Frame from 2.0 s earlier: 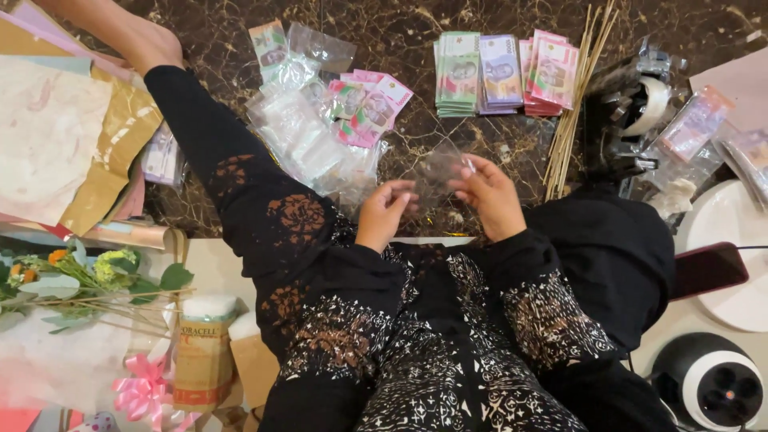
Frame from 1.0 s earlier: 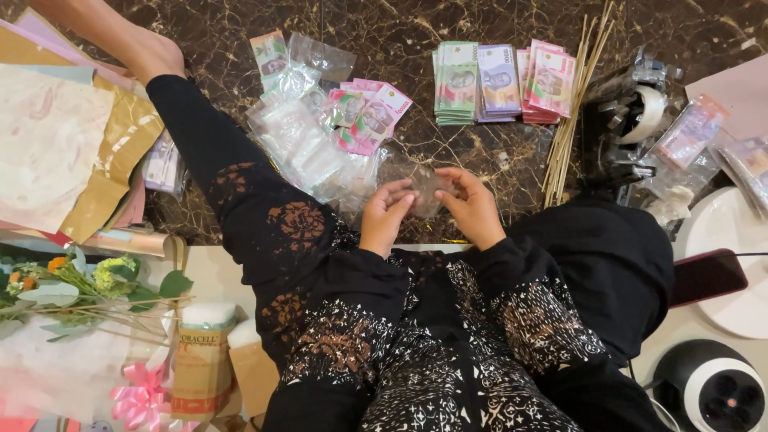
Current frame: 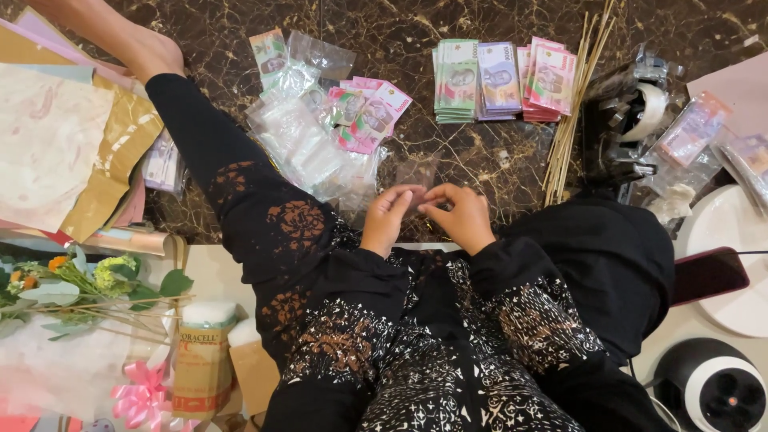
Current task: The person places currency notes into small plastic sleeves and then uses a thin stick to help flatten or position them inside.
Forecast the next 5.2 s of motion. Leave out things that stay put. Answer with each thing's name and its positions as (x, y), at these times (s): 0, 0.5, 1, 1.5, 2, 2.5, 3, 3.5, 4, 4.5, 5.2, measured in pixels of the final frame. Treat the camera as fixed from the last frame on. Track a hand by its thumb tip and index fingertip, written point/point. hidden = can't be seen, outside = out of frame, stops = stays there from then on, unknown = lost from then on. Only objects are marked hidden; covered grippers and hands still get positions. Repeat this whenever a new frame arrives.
clear plastic sleeve: (415, 180) (431, 183) (433, 187) (397, 176) (418, 174) (418, 181) (426, 174) (435, 167) stops
pink banknote: (378, 116) (378, 116) (378, 116) (378, 116) (378, 116) (378, 116) (373, 120) (407, 164) (423, 186) (429, 189) (435, 193)
left hand: (409, 193)/(418, 185) (415, 189)/(426, 186) (407, 190)/(422, 189) (398, 194)/(399, 179) (421, 215)/(416, 189) (414, 203)/(403, 191) (415, 206)/(408, 193) (374, 178)/(398, 178) (424, 197)/(412, 191) (405, 196)/(396, 188) (396, 205)/(391, 199)
right hand: (426, 211)/(430, 201) (423, 211)/(424, 206) (425, 208)/(424, 204) (427, 223)/(418, 216) (432, 205)/(425, 192) (439, 171)/(435, 161) (382, 142)/(380, 128) (423, 160)/(434, 144) (433, 211)/(448, 186) (443, 205)/(453, 200) (462, 203)/(464, 200)

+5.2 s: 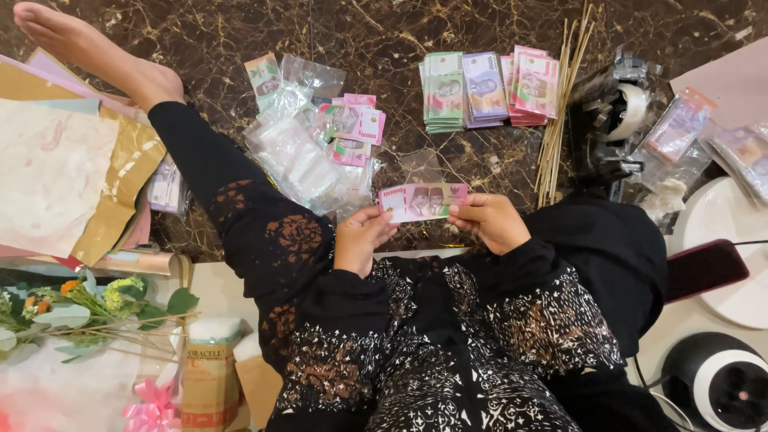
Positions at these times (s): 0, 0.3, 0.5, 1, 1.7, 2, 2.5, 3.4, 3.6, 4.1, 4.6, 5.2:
pink banknote: (424, 202) (422, 202) (423, 203) (421, 210) (425, 215) (423, 220) (422, 218) (423, 233) (421, 228) (415, 218) (420, 215) (422, 213)
left hand: (388, 215)/(384, 210) (388, 215)/(385, 211) (389, 215)/(386, 211) (388, 214)/(387, 207) (389, 213)/(392, 203) (389, 213)/(388, 204) (387, 210)/(388, 202) (414, 223)/(420, 215) (399, 216)/(408, 209) (379, 207)/(385, 201) (376, 204)/(376, 191) (389, 211)/(392, 203)
right hand: (452, 210)/(454, 207) (450, 206)/(452, 195) (454, 205)/(456, 195) (453, 204)/(454, 197) (448, 205)/(451, 194) (443, 209)/(448, 198) (443, 205)/(447, 193) (428, 221)/(428, 213) (435, 216)/(436, 210) (448, 202)/(451, 196) stops

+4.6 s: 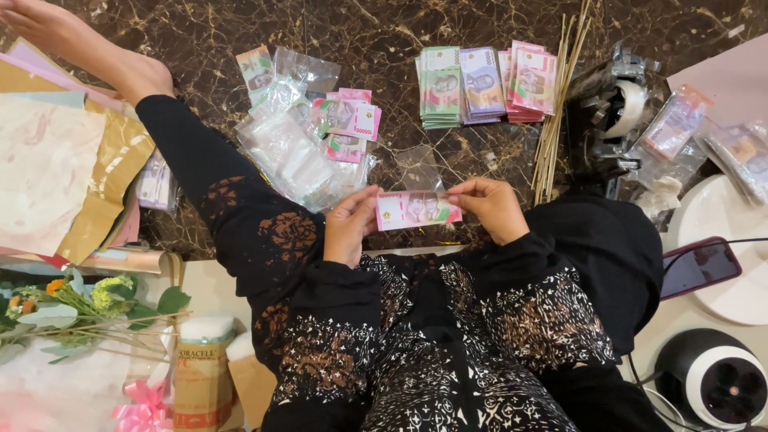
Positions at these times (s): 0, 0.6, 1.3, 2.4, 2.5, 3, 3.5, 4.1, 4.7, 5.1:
clear plastic sleeve: (419, 172) (419, 172) (419, 172) (419, 172) (419, 172) (419, 172) (424, 186) (423, 187) (425, 209) (429, 214)
pink banknote: (419, 210) (420, 208) (420, 202) (421, 196) (420, 195) (460, 146) (459, 150) (460, 150) (421, 154) (420, 151)
left hand: (374, 200)/(374, 186) (387, 207)/(390, 199) (390, 209)/(391, 201) (389, 207)/(387, 201) (389, 207)/(385, 201) (428, 217)/(410, 190) (424, 216)/(416, 214) (436, 223)/(427, 216) (418, 210)/(406, 201) (430, 215)/(431, 206)
right hand: (448, 200)/(451, 188) (447, 200)/(449, 190) (451, 196)/(453, 187) (448, 200)/(457, 189) (449, 201)/(457, 189) (480, 174)/(486, 166) (480, 174)/(495, 160) (481, 174)/(503, 148) (436, 211)/(447, 157) (435, 211)/(447, 157)

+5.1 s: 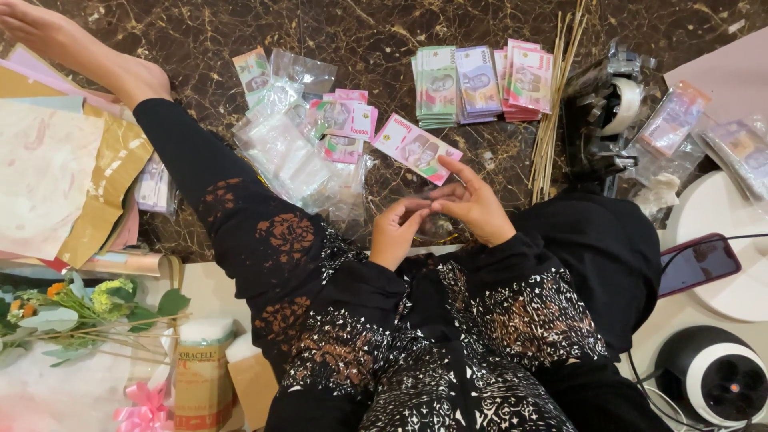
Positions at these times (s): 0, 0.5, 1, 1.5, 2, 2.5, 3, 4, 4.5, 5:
clear plastic sleeve: (425, 211) (431, 197) (413, 199) (415, 197) (395, 197) (377, 194) (381, 184) (375, 192) (362, 178) (358, 178)
pink banknote: (416, 149) (452, 126) (440, 139) (442, 139) (419, 146) (426, 179) (423, 186) (423, 195) (414, 175) (412, 182)
left hand: (427, 213)/(428, 203) (411, 222)/(407, 202) (372, 192)/(369, 184) (380, 195)/(367, 178) (421, 205)/(418, 191) (397, 198)/(392, 191) (426, 216)/(419, 200) (380, 194)/(379, 191) (356, 189)/(357, 181) (362, 190)/(355, 185)
right hand: (432, 209)/(443, 154) (455, 181)/(475, 141) (446, 191)/(466, 145) (447, 188)/(467, 146) (428, 196)/(446, 152) (452, 186)/(450, 177) (431, 189)/(433, 189) (450, 203)/(454, 190) (436, 194)/(444, 185) (428, 203)/(435, 195)

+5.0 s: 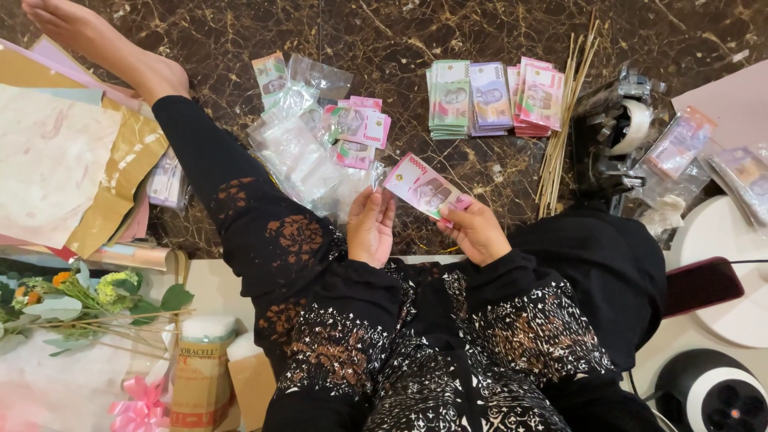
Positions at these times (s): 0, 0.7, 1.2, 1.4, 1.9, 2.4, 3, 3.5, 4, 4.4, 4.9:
clear plastic sleeve: (374, 182) (373, 183) (371, 184) (369, 184) (369, 185) (364, 189) (367, 184) (368, 181) (368, 182) (371, 182) (395, 185)
pink banknote: (426, 190) (420, 195) (422, 205) (422, 206) (424, 204) (418, 203) (417, 199) (417, 197) (420, 199) (418, 199) (421, 210)
left hand: (375, 195)/(369, 189) (380, 196)/(375, 189) (385, 196)/(375, 188) (389, 197)/(378, 188) (394, 198)/(383, 190) (399, 201)/(388, 194) (394, 197)/(390, 196) (398, 197)/(395, 197) (394, 199)/(391, 195) (398, 201)/(395, 198) (414, 209)/(410, 209)
right hand: (440, 211)/(448, 204) (436, 215)/(439, 204) (439, 218)/(444, 207) (442, 220)/(445, 209) (441, 219)/(447, 208) (435, 220)/(439, 205) (435, 217)/(442, 205) (435, 216)/(442, 204) (436, 217)/(442, 203) (439, 210)/(449, 180) (439, 209)/(440, 193)

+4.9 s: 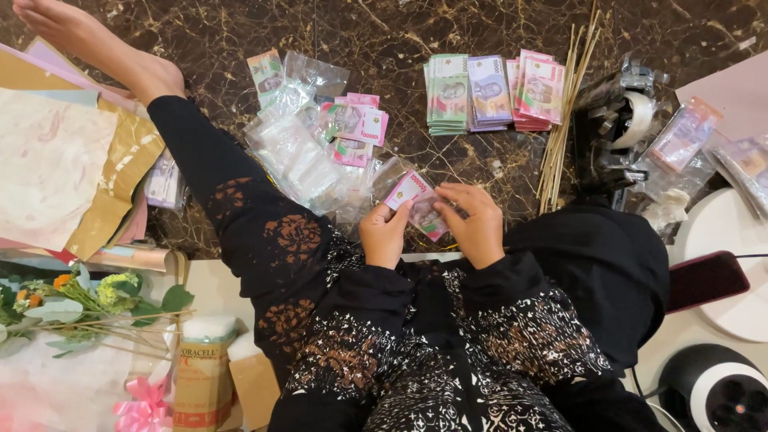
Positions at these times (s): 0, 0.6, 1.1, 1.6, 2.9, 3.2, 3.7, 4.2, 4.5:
clear plastic sleeve: (392, 181) (397, 182) (400, 183) (400, 180) (403, 183) (411, 178) (417, 179) (424, 177) (416, 177)
left hand: (412, 205)/(408, 205) (411, 206)/(407, 208) (409, 206)/(404, 201) (411, 207)/(407, 198) (410, 207)/(406, 197) (420, 212)/(406, 188) (419, 220)/(413, 193) (414, 223)/(419, 196) (414, 224)/(413, 190)
right hand: (436, 205)/(438, 190) (442, 209)/(444, 198) (434, 212)/(439, 206) (435, 207)/(439, 205) (431, 211)/(434, 207) stops

